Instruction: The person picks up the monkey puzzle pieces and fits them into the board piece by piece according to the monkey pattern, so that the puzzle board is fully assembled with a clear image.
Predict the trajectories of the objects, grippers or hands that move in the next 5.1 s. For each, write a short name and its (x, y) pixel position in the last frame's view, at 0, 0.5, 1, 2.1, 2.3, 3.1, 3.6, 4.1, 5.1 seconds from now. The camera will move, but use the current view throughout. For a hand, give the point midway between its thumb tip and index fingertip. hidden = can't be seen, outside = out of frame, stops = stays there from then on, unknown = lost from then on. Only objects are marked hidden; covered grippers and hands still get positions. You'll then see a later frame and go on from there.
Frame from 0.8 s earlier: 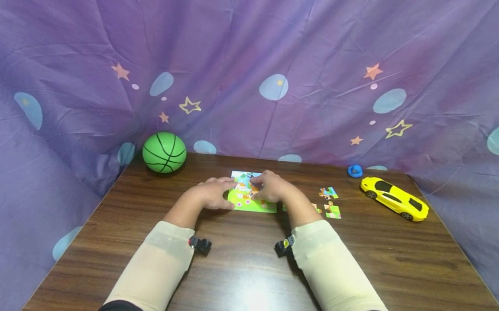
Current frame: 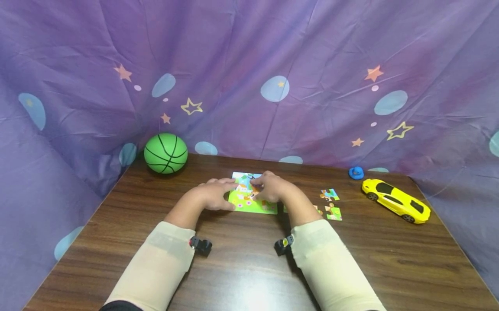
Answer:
blue and orange edge puzzle piece: (331, 194) (331, 194) (331, 194) (331, 194) (331, 194) (331, 194) (330, 194) (329, 194) (318, 188)
right hand: (259, 189) (259, 188) (259, 189) (261, 189) (259, 189) (272, 177) (318, 181) (333, 190) (323, 183)

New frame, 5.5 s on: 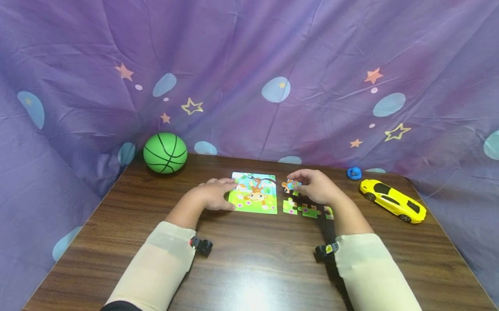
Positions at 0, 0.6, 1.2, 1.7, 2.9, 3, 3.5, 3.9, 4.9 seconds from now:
blue and orange edge puzzle piece: (292, 187) (268, 184) (267, 188) (267, 190) stops
right hand: (297, 182) (275, 179) (275, 190) (270, 191) (269, 191) (270, 191) (276, 185) (288, 186) (297, 204)

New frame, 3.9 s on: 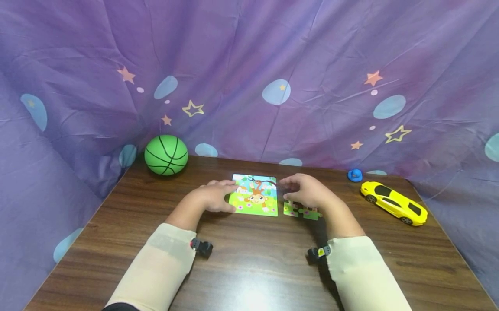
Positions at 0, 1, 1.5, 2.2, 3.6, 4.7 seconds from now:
green corner puzzle piece with flower: (291, 209) (291, 208) (292, 206) (287, 203) (237, 199) (236, 201)
right hand: (288, 188) (297, 206) (299, 206) (294, 197) (251, 195) (247, 201)

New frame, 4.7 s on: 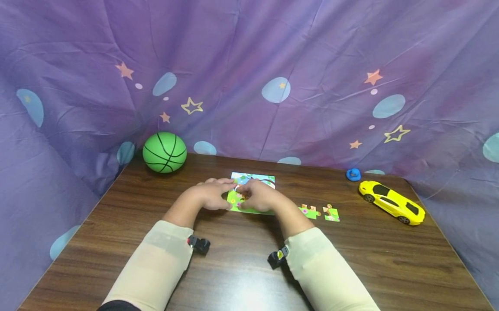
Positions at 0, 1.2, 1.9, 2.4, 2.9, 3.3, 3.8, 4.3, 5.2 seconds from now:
green edge puzzle piece with flower: (310, 212) (310, 212) (310, 212) (310, 212) (310, 212) (308, 212) (308, 211) (307, 209) (266, 202)
right hand: (245, 199) (247, 198) (248, 198) (272, 188) (309, 197) (313, 205) (313, 210) (311, 206) (274, 197)

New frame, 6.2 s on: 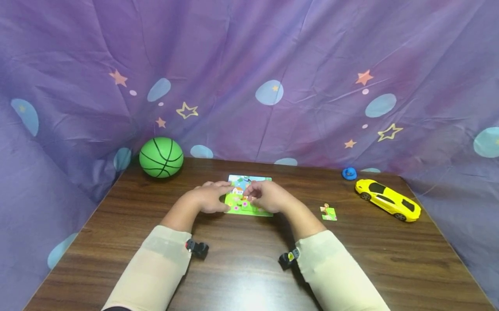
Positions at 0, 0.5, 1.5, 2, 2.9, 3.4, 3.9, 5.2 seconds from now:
green and orange corner puzzle piece: (329, 213) (329, 213) (329, 213) (329, 213) (329, 213) (328, 213) (329, 212) (283, 204)
right hand: (256, 200) (257, 204) (255, 203) (257, 202) (308, 197) (330, 204) (332, 210) (291, 198)

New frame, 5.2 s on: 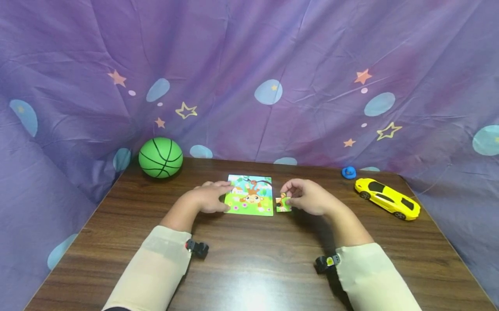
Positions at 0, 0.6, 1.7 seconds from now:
green and orange corner puzzle piece: (283, 203) (265, 201) (264, 205)
right hand: (290, 198) (273, 194) (271, 202)

